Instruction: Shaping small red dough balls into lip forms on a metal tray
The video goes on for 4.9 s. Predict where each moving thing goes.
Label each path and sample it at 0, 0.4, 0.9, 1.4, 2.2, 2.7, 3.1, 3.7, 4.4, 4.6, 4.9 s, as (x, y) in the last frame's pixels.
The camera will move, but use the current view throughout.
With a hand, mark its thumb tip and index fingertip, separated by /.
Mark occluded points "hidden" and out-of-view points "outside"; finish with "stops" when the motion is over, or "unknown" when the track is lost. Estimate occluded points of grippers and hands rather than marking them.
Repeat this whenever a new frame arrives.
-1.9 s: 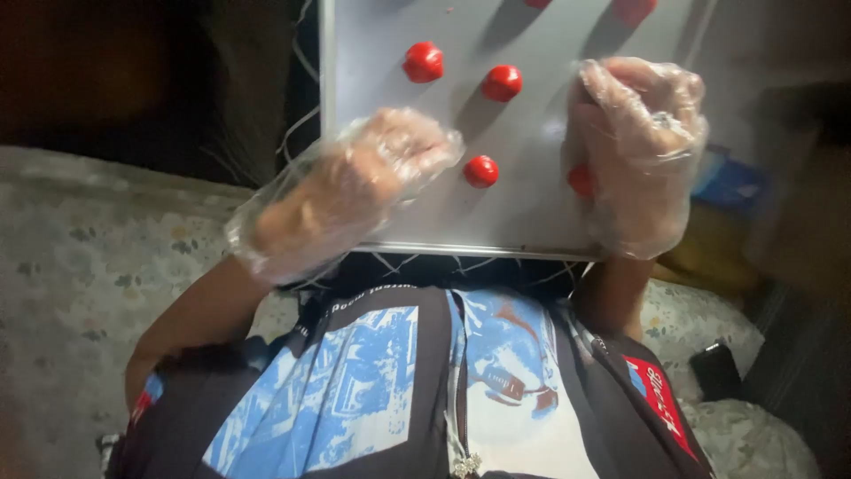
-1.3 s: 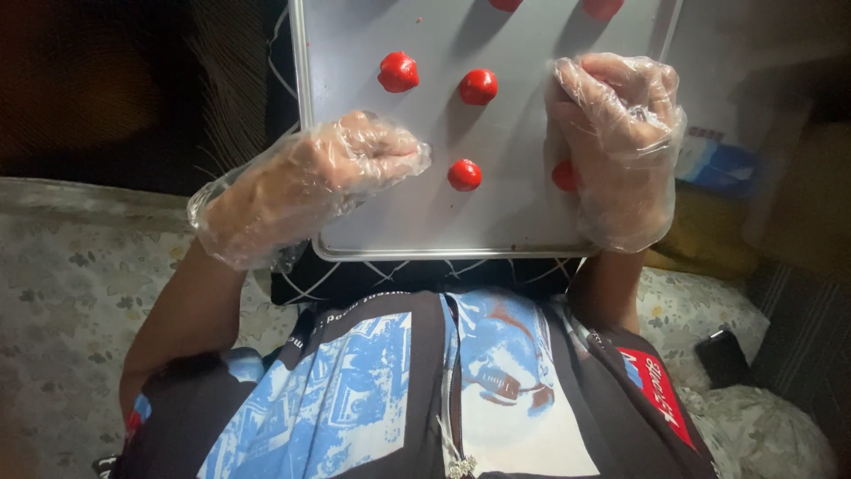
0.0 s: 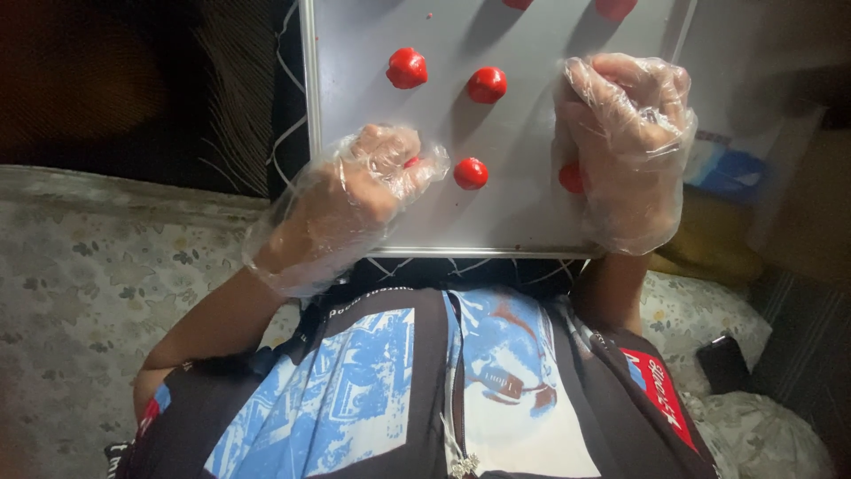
small red dough ball: (407, 164) (399, 160) (407, 161) (405, 165) (404, 165) (404, 165) hidden hidden (403, 161) (396, 159) (392, 155)
left hand: (376, 151)/(432, 153) (382, 153)/(429, 140) (386, 142)/(437, 148) (386, 146)/(419, 137) (385, 148)/(432, 148) (400, 152)/(426, 163) (416, 176)/(424, 168) (409, 137)/(446, 133) (375, 154)/(411, 136) (404, 167)/(415, 155) (371, 173)/(422, 154)
right hand: (588, 78)/(572, 74) (574, 78)/(573, 74) (589, 70)/(576, 69) (583, 67)/(573, 73) (573, 85)/(579, 70) (587, 74)/(573, 71) (579, 80)/(574, 75) (601, 83)/(568, 78) (603, 89)/(571, 73) (661, 34)/(634, 63) (628, 104)/(633, 96)

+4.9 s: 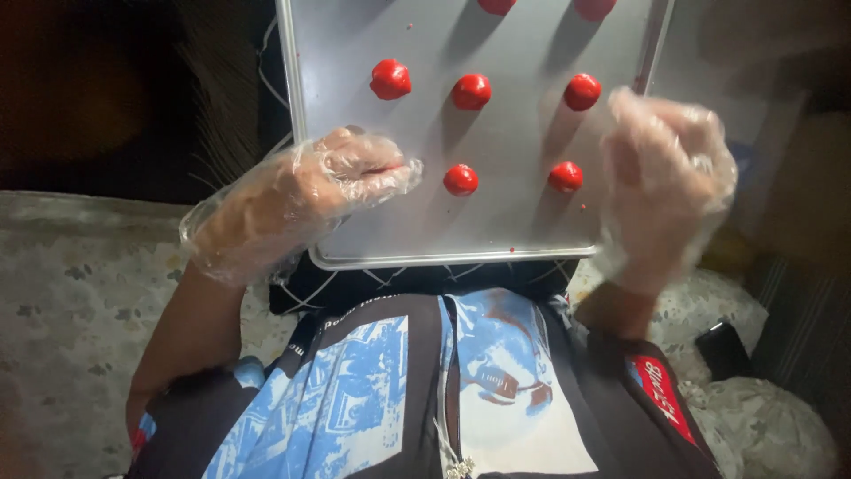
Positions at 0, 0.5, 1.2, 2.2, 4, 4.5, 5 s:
left hand: (362, 188)/(411, 168) (366, 150)/(417, 155) (384, 186)/(400, 171) (366, 160)/(415, 163) (399, 140)/(399, 107) (398, 69)/(395, 53) (336, 39)/(357, 36)
right hand: (612, 110)/(617, 102) (547, 178)/(550, 171) (618, 208)/(658, 152) (618, 194)/(652, 138) (603, 191)/(624, 138) stops

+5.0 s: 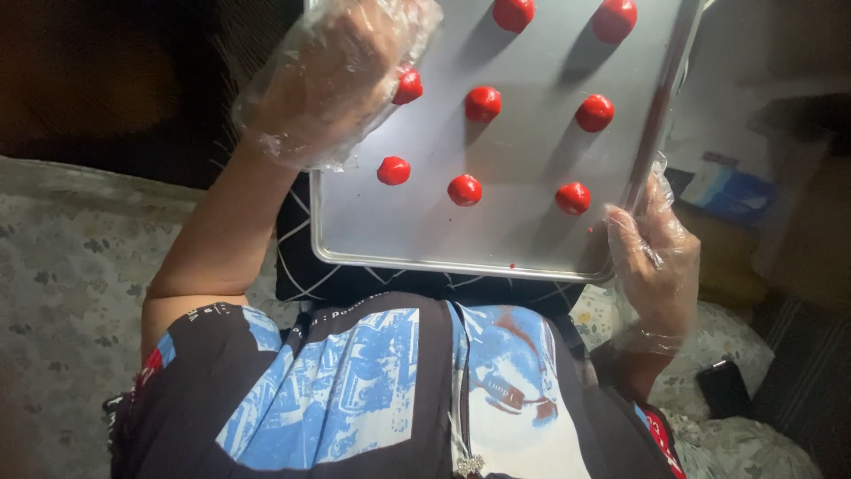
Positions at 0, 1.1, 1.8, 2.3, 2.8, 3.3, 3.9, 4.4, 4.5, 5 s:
left hand: (371, 40)/(391, 39) (421, 68)/(417, 74) (406, 90)/(415, 71) (435, 80)/(421, 87) (429, 107)/(436, 78) (413, 99)/(433, 70) (423, 76)/(408, 76) (416, 182)/(427, 156) (407, 181)/(426, 180) (392, 188)/(420, 161)

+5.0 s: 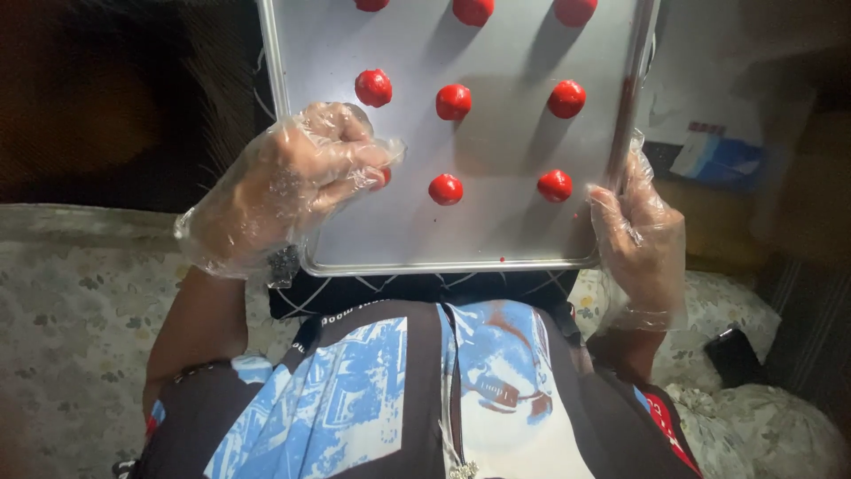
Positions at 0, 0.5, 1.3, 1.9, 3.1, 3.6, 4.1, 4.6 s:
left hand: (368, 198)/(391, 169) (391, 159)/(394, 156) (387, 193)/(392, 176) (385, 179)/(398, 173) (376, 180)/(382, 172) (376, 137)/(371, 137) (379, 194)/(361, 152) (327, 180)/(341, 157)
right hand: (595, 190)/(623, 136) (595, 189)/(624, 135) (589, 185)/(616, 134) (592, 190)/(623, 137) (587, 186)/(611, 140) (584, 186)/(599, 142) (584, 189)/(603, 144) (582, 187)/(612, 139)

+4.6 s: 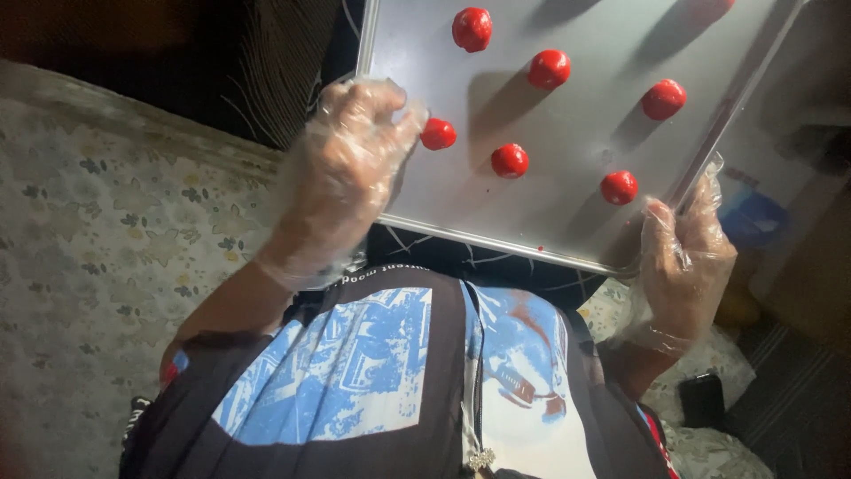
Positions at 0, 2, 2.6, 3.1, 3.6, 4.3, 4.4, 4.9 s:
left hand: (398, 121)/(425, 99) (415, 143)/(471, 149) (438, 142)/(469, 145) (440, 171)/(471, 150) (455, 146)/(474, 126) (451, 165)/(473, 128) (447, 155)/(476, 119) (448, 178)/(455, 113)

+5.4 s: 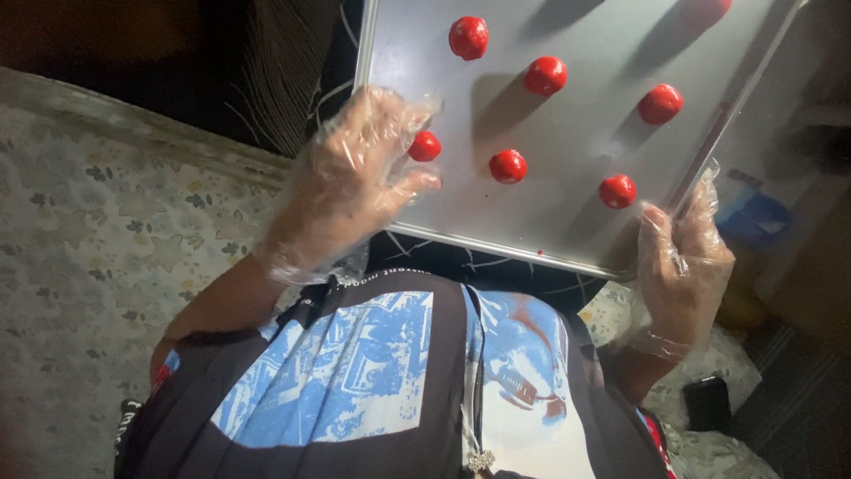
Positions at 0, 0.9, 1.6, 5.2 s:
left hand: (436, 173)/(434, 105) (430, 118)/(431, 120) (429, 139)/(446, 138) unknown
right hand: (652, 204)/(690, 162) (652, 203)/(692, 162) (656, 204)/(700, 158) (661, 206)/(710, 157)

